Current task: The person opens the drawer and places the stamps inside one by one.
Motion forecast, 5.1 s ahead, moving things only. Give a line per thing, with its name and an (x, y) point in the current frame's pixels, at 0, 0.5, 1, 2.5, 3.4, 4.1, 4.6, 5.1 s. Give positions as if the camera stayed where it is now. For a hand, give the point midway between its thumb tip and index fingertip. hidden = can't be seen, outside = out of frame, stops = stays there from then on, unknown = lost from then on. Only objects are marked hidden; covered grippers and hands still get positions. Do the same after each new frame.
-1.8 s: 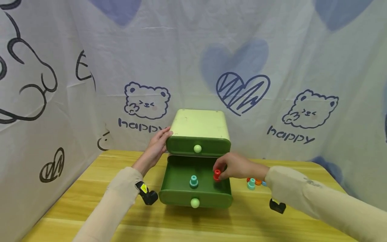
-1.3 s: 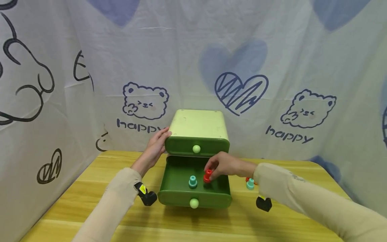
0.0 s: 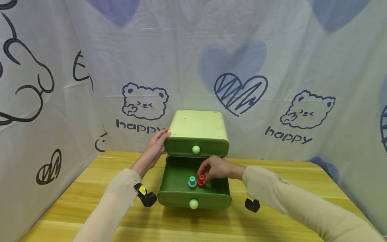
right hand: (200, 177) (207, 174) (224, 169) (244, 178) (243, 182) (243, 182) (239, 181) (237, 179)

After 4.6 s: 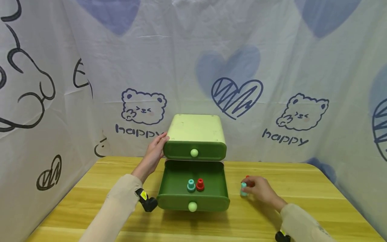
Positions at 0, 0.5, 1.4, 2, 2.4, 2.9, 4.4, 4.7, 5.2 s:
teal stamp: (244, 190) (240, 187) (237, 176) (226, 170) (220, 172) (216, 174) (207, 181) stops
right hand: (237, 183) (235, 181) (231, 173) (221, 167) (215, 167) (212, 171) (205, 180) (204, 177) (197, 186)

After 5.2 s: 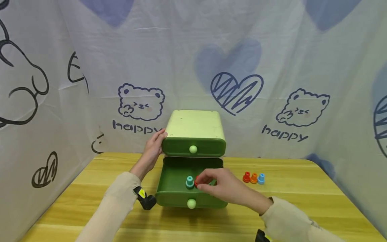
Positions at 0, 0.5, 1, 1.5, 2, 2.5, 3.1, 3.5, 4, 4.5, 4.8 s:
green drawer with round knob: (192, 190) (192, 190) (192, 189) (192, 185) (193, 180) (193, 175) (193, 169) (193, 167) stops
right hand: (195, 183) (191, 200) (189, 204) (189, 197) (190, 190) (190, 184) (191, 176) (190, 172) stops

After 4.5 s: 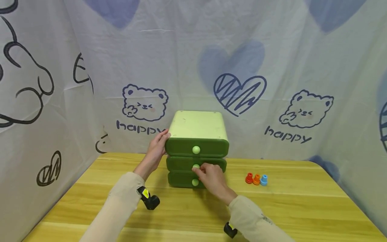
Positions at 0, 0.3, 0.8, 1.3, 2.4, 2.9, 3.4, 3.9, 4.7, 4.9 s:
right hand: (194, 170) (194, 169) (194, 169) (194, 168) (196, 183) (193, 183) (192, 186) (192, 187) (193, 189) (194, 191)

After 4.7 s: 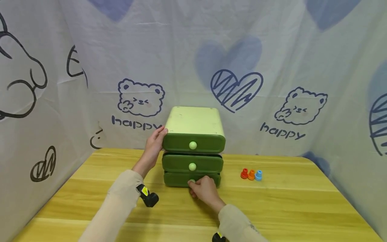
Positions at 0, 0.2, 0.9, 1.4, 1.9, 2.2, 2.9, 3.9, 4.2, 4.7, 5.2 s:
green drawer with round knob: (192, 179) (192, 179) (192, 184) (191, 187) (190, 191) (190, 194) (189, 196) stops
right hand: (190, 185) (190, 186) (190, 192) (189, 197) (187, 204) (186, 208) (186, 214) (222, 176) (240, 168) (255, 166) (255, 168)

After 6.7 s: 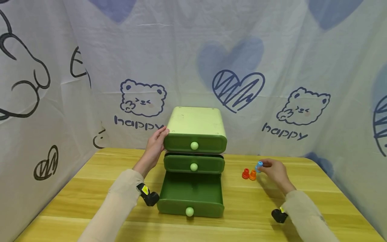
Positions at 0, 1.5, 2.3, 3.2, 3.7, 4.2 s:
blue stamp: (259, 167) (208, 175) (205, 175) (195, 186) (192, 191) (189, 192)
right hand: (254, 163) (204, 172) (202, 172) (194, 183) (191, 187) (189, 188)

